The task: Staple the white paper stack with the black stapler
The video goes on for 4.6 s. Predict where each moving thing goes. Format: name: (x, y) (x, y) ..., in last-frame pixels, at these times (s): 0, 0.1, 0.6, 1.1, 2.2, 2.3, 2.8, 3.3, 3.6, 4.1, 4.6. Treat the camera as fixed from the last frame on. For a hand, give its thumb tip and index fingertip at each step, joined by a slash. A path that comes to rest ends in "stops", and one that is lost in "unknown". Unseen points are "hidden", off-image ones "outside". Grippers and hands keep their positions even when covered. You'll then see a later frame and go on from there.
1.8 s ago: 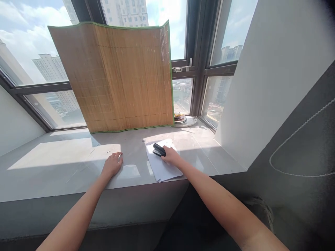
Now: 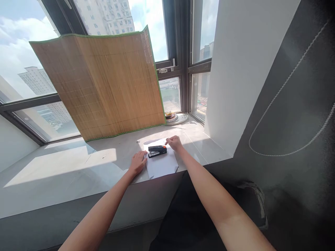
black stapler: (157, 151) (157, 151) (157, 151) (157, 151) (155, 151) (155, 151) (154, 146) (140, 157) (142, 155) (149, 147) (158, 146)
left hand: (145, 158)/(148, 154) (144, 158)/(148, 154) (142, 157)/(147, 153) (142, 157)/(146, 153) (144, 155)/(146, 153) (144, 155)/(146, 153) (132, 150)/(135, 146) (134, 154)/(139, 148) (135, 154)/(138, 148) (135, 154)/(137, 149) (141, 152)/(140, 153)
right hand: (168, 141)/(165, 145) (167, 140)/(165, 145) (167, 142)/(170, 148) (166, 144)/(169, 150) (158, 153)/(157, 150) (157, 154)/(157, 150) (156, 149)/(155, 146) (143, 157)/(141, 159) (146, 154)/(143, 155) (154, 147)/(149, 146) (158, 150)/(159, 146)

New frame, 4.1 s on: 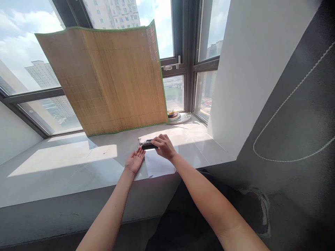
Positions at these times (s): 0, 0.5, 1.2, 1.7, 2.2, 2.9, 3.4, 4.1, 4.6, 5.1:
black stapler: (150, 144) (160, 144) (159, 147) (159, 148) (160, 147) (162, 147) (162, 147) (160, 147) stops
left hand: (136, 151)/(138, 146) (141, 149)/(141, 151) (148, 151)/(148, 151) (149, 153)/(151, 152) (146, 152)/(146, 150) (143, 149)/(144, 150) (140, 143)/(141, 140) (137, 151)/(141, 151) (143, 150)/(146, 148) (146, 150)/(149, 149)
right hand: (155, 145)/(150, 144) (159, 148)/(160, 144) (153, 145)/(154, 142) (150, 153)/(151, 153) (156, 143)/(156, 144) (180, 139)/(179, 137) (166, 137)/(168, 144) (158, 142)/(161, 142) (159, 148)/(158, 145) (158, 147)/(157, 144)

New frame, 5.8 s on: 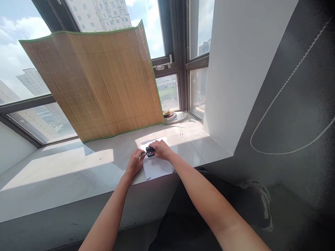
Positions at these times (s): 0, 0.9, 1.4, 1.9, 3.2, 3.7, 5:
black stapler: (151, 151) (157, 148) (148, 156) (157, 145) hidden (170, 142) (168, 144)
left hand: (144, 155)/(146, 154) (144, 155)/(147, 155) (145, 156)/(144, 154) (144, 153)/(143, 154) (160, 157)/(163, 153) (160, 159)/(169, 153) (160, 158)/(168, 152)
right hand: (153, 152)/(151, 150) (157, 148)/(153, 144) (148, 155)/(143, 155) (157, 145)/(152, 141) unknown

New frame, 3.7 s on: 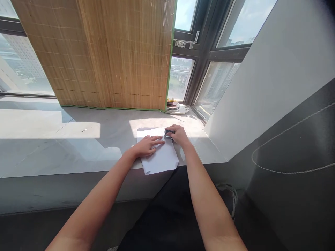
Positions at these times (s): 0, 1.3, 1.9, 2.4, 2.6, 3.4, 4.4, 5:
black stapler: (170, 133) (167, 134) (171, 133) (174, 126) (157, 132) (177, 137) (150, 136) (150, 136)
white paper stack: (158, 151) (158, 151) (158, 151) (158, 150) (156, 151) (183, 149) (154, 148) (120, 150)
left hand: (155, 148)/(166, 144) (156, 147)/(166, 143) (156, 147)/(166, 143) (154, 143)/(161, 137) (143, 131)/(147, 130) (137, 130)/(139, 131) (109, 136)/(110, 134) (96, 137)/(101, 136)
right hand: (168, 134)/(164, 130) (168, 137)/(165, 134) (176, 136)/(168, 132) (175, 131)/(175, 128) (158, 135)/(160, 134) (178, 141)/(180, 138) (151, 129)/(152, 122) (126, 128)/(122, 126)

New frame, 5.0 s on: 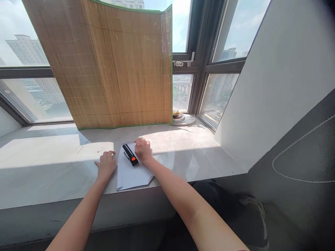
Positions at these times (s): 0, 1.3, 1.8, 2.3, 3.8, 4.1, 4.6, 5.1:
black stapler: (130, 155) (161, 147) (167, 150) (169, 152) (169, 151) (166, 150) (145, 156) (158, 145)
white paper stack: (134, 167) (169, 163) (173, 163) stops
left hand: (110, 156)/(115, 153) (154, 156)/(156, 153) (157, 157)/(155, 151) (153, 153)/(154, 150) (147, 148)/(149, 148) (145, 146)/(147, 146) (130, 151)/(136, 144) (130, 151)/(134, 142)
right hand: (137, 144)/(133, 142) (163, 152)/(162, 149) (171, 154)/(167, 150) (177, 140)/(175, 145) (178, 141)/(178, 147) (170, 155)/(169, 151) (150, 156)/(146, 158) (162, 148)/(161, 145)

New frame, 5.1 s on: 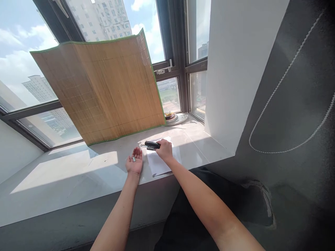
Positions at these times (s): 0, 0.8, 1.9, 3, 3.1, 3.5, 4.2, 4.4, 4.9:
black stapler: (152, 146) (159, 150) (159, 150) (158, 150) (157, 149) (156, 150) (156, 151) stops
left hand: (130, 156)/(133, 147) (133, 148)/(146, 144) (136, 151)/(135, 150) (143, 151)/(146, 150) (142, 151)/(146, 150) (145, 152)/(147, 149) (145, 153)/(147, 152) stops

